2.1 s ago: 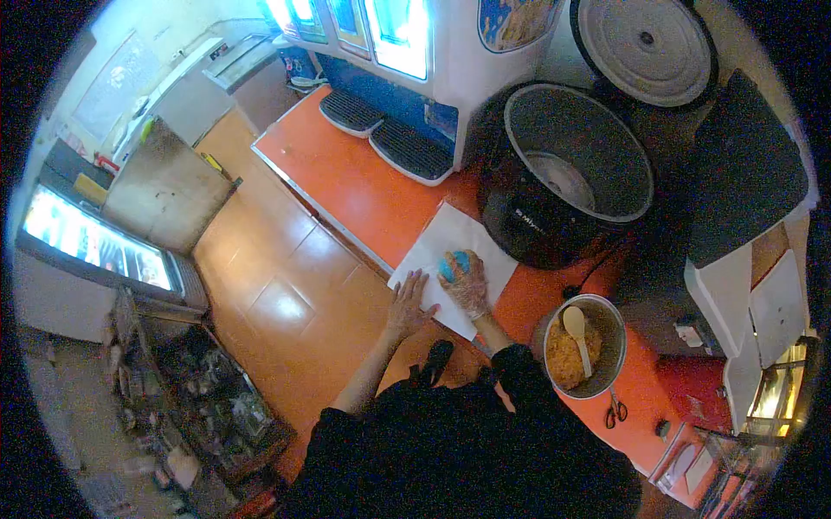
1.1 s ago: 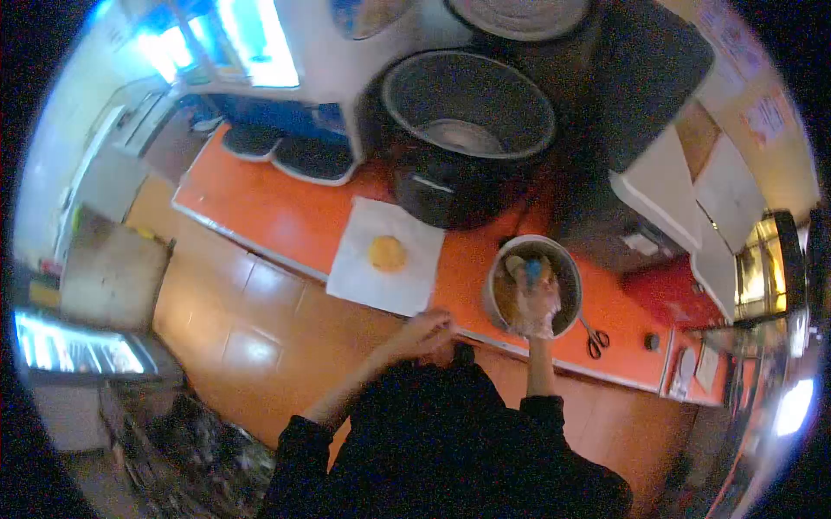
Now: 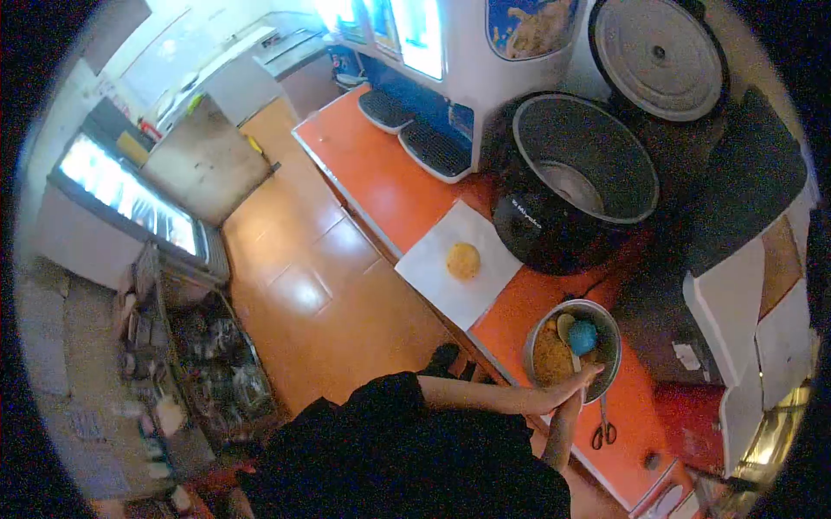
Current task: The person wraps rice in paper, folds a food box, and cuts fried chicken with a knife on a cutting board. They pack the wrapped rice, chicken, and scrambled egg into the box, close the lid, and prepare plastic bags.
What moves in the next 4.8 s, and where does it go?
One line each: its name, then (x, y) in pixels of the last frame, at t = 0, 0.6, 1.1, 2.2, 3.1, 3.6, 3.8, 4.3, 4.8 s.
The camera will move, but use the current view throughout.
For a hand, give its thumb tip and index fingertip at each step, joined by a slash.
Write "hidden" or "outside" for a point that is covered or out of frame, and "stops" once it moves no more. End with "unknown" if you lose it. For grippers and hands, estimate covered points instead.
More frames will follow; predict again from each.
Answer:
used clear plastic glove: (580, 380) (558, 368) (552, 358) stops
left hand: (588, 368)/(597, 369) (538, 353)/(555, 361) (431, 294)/(437, 281) (439, 231)/(432, 241) (462, 233)/(466, 228) (477, 241)/(477, 238) (469, 246)/(474, 247) (452, 280)/(469, 265) (446, 276)/(459, 267)
right hand: (571, 378)/(583, 368) (590, 349)/(590, 354) (462, 302)/(469, 301) (500, 288)/(502, 288) (454, 281)/(463, 258) (454, 288)/(463, 260) (456, 287)/(461, 260) (476, 271)/(478, 250) (469, 289)/(475, 275)

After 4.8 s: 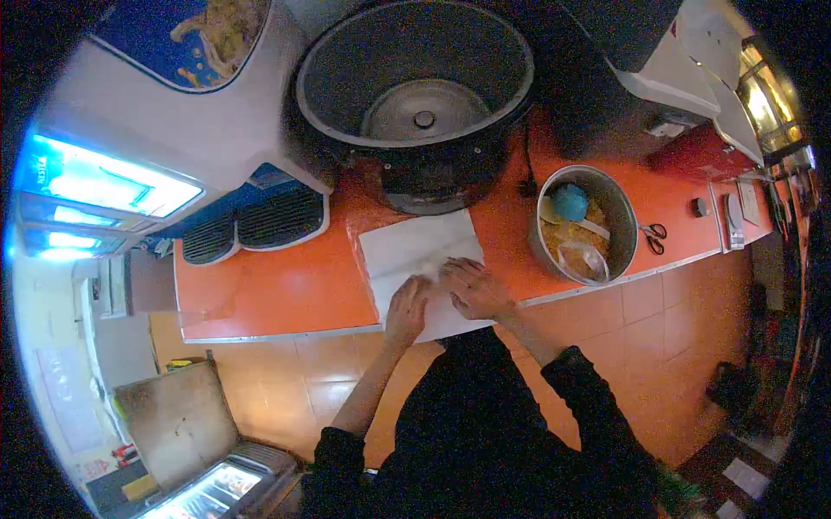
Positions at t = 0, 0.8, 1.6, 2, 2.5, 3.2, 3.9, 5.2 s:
white paper wrapper with rice portion: (432, 276) (421, 264) (413, 276) (396, 300) (322, 291) (328, 299) stops
blue rice mold cup: (569, 202) (569, 202) (569, 202) (569, 202) (569, 202) (569, 202) hidden (619, 207)
clear plastic sheet: (356, 239) (356, 239) (356, 239) (356, 239) (356, 239) (305, 296) (606, 218) (559, 222)
left hand: (424, 298)/(423, 280) (404, 270)/(403, 259) (416, 274)/(404, 259) (378, 287)/(390, 277) (335, 276)/(312, 280) (279, 315)/(273, 294) (575, 153)/(584, 144) (566, 242)/(559, 205)
right hand: (457, 290)/(447, 276) (441, 260)/(438, 250) (441, 277)/(436, 255) (413, 301)/(395, 274) (448, 325)/(424, 308) (458, 326)/(444, 302) (628, 259)/(618, 245) (615, 214)/(625, 179)

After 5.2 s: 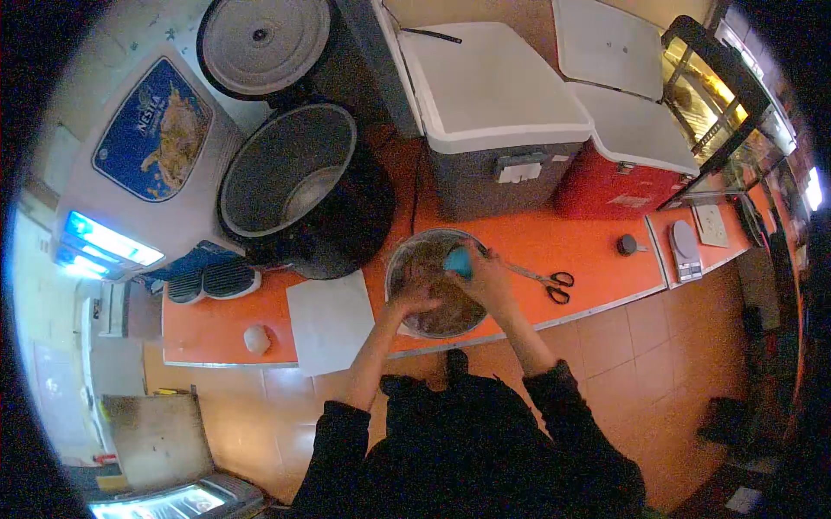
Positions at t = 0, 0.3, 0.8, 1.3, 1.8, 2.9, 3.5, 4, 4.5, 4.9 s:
blue rice mold cup: (458, 262) (448, 274) (456, 282) (653, 267) (710, 238) (741, 205) (757, 170) (760, 174) (746, 201) (740, 191)
metal bowl of rice: (435, 284) (441, 282) (449, 284) (655, 265) (710, 236) (743, 204) (757, 173) (760, 176) (746, 201) (740, 191)
cream rice paddle: hidden hidden (433, 270) (638, 255) (698, 229) (733, 204) hidden hidden (740, 205) (739, 205)
clear plastic sheet: (430, 282) (431, 278) (440, 283) (635, 262) (700, 234) (732, 201) (746, 161) (749, 163) (737, 195) (731, 184)
sliding glass warmer door: hidden hidden hidden (759, 185) (760, 165) (766, 168) stops
left hand: (438, 299)/(434, 266) (411, 285)/(408, 255) (403, 305)/(407, 300) (632, 288)/(622, 280) (697, 254)/(692, 249) (742, 221)/(734, 221) (756, 183)/(747, 173) (755, 185)/(751, 178) (742, 216)/(741, 215) (736, 203)/(731, 197)
right hand: (457, 270)/(461, 235) (443, 291)/(453, 259) (492, 270)/(500, 267) (719, 211)/(723, 201) (737, 177)/(739, 164) (749, 176)/(747, 174) (758, 190)/(760, 176) (758, 199)/(766, 179) (747, 227)/(753, 206) (742, 214)/(750, 193)

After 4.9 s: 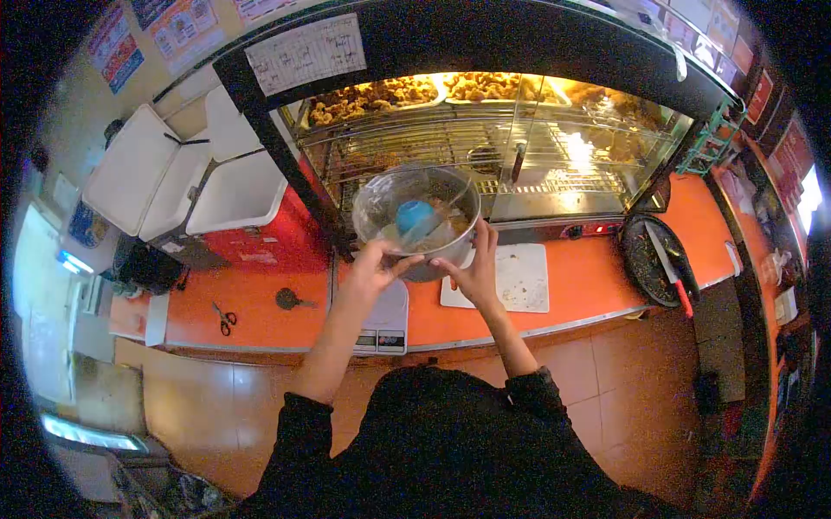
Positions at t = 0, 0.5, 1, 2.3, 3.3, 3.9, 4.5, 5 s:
blue rice mold cup: (415, 219) (416, 236) (420, 190) (436, 133) hidden hidden hidden hidden
metal bowl of rice: (417, 218) (420, 235) (424, 186) (446, 147) (445, 144) (445, 144) (445, 144) hidden
clear plastic sheet: (414, 210) (417, 230) (418, 177) (439, 134) hidden hidden hidden hidden
sliding glass warmer door: (569, 148) (569, 148) (569, 148) (546, 155) (504, 154) (420, 159) (416, 174) hidden
left hand: (395, 244)/(402, 234) (397, 267)/(404, 253) (388, 217)/(402, 209) (462, 177)/(389, 142) (390, 187)/(382, 179) (332, 183)/(276, 181) (296, 310)/(299, 316) (269, 395)/(267, 391)
right hand: (436, 261)/(480, 215) (436, 287)/(485, 239) (439, 241)/(501, 188) (477, 161)/(509, 151) (438, 187)/(443, 175) (341, 225)/(335, 205) (433, 277)/(441, 286) (243, 356)/(248, 360)

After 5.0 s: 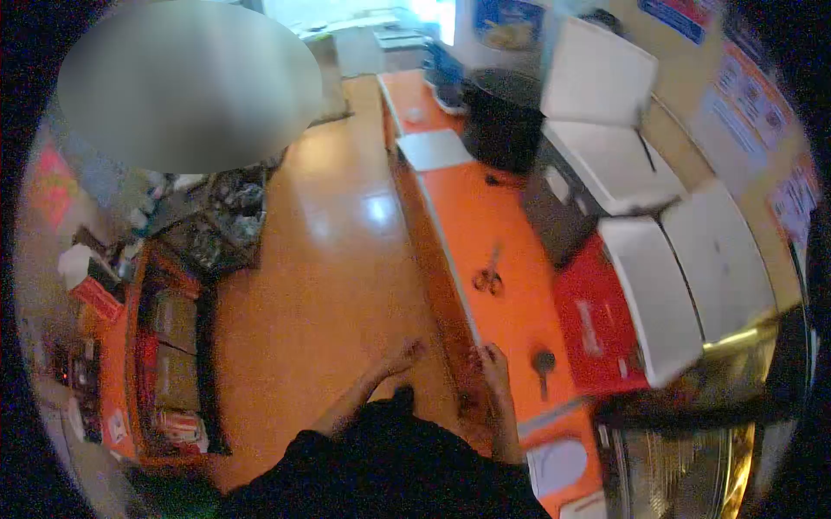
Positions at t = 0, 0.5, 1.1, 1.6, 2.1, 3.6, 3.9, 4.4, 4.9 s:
white paper wrapper with rice portion: (414, 114) (414, 114) (266, 187) (152, 281) (97, 366) (107, 386) (107, 386) (107, 389) (119, 419)
blue and orange cardboard food box: hidden hidden hidden (91, 354) (91, 354) (98, 356) (100, 363) (114, 415) (174, 483)
spare blue and orange cardboard food box: hidden hidden hidden (89, 353) (89, 353) (112, 362) (81, 336) (94, 357) (94, 357)
left hand: (421, 353)/(424, 347) (311, 299)/(311, 300) (300, 321)/(301, 328) (151, 288)/(158, 282) (110, 377)/(114, 389) (96, 345)/(87, 353) (102, 345)/(99, 363) (112, 407)/(118, 413) (175, 468)/(181, 479)
right hand: (478, 348)/(475, 352) (393, 146)/(399, 147) (302, 126)/(305, 120) (170, 293)/(156, 293) (93, 352)/(90, 353) (91, 353)/(92, 353) (68, 343)/(68, 344) (98, 393)/(95, 396) (116, 432)/(116, 435)

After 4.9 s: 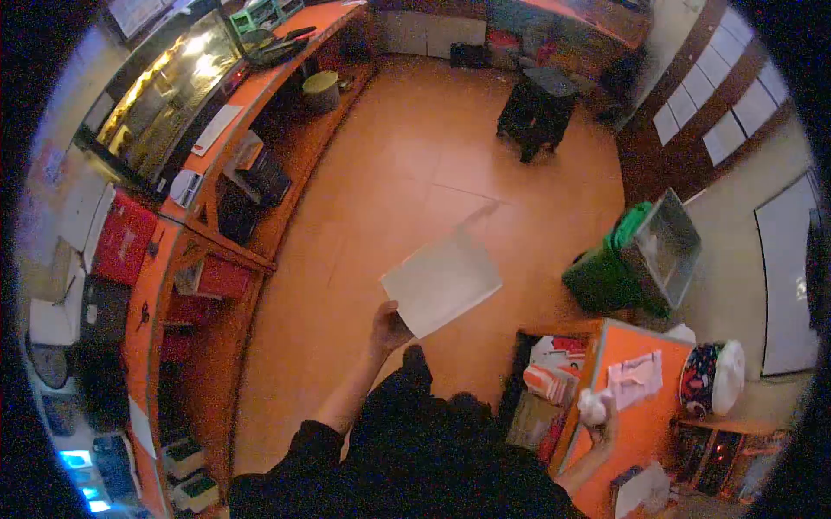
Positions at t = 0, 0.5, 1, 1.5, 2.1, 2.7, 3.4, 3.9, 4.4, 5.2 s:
white paper wrapper with rice portion: (593, 407) (367, 134) (305, 53) (322, 15) (307, 19) stops
blue and orange cardboard food box: (441, 282) (359, 132) (303, 47) (320, 12) (305, 17) stops
fresh clear plastic glove: hidden hidden (176, 12) (176, 12) (177, 11) (227, 9) outside (258, 13) (280, 20) (282, 27)
left hand: (389, 302)/(412, 286) (339, 158)/(355, 150) (280, 53)/(295, 50) (198, 4)/(197, 4) (175, 9)/(171, 13) (236, 1)/(232, 0) (162, 19)/(154, 24) (254, 9)/(257, 10) (266, 11)/(262, 14) (287, 28)/(282, 23)
right hand: (601, 383)/(616, 377) (351, 142)/(356, 121) (317, 35)/(319, 39) (333, 5)/(334, 6) (326, 13)/(328, 13) outside/(233, 1) outside outside (282, 10)/(286, 11) (296, 25)/(291, 26)

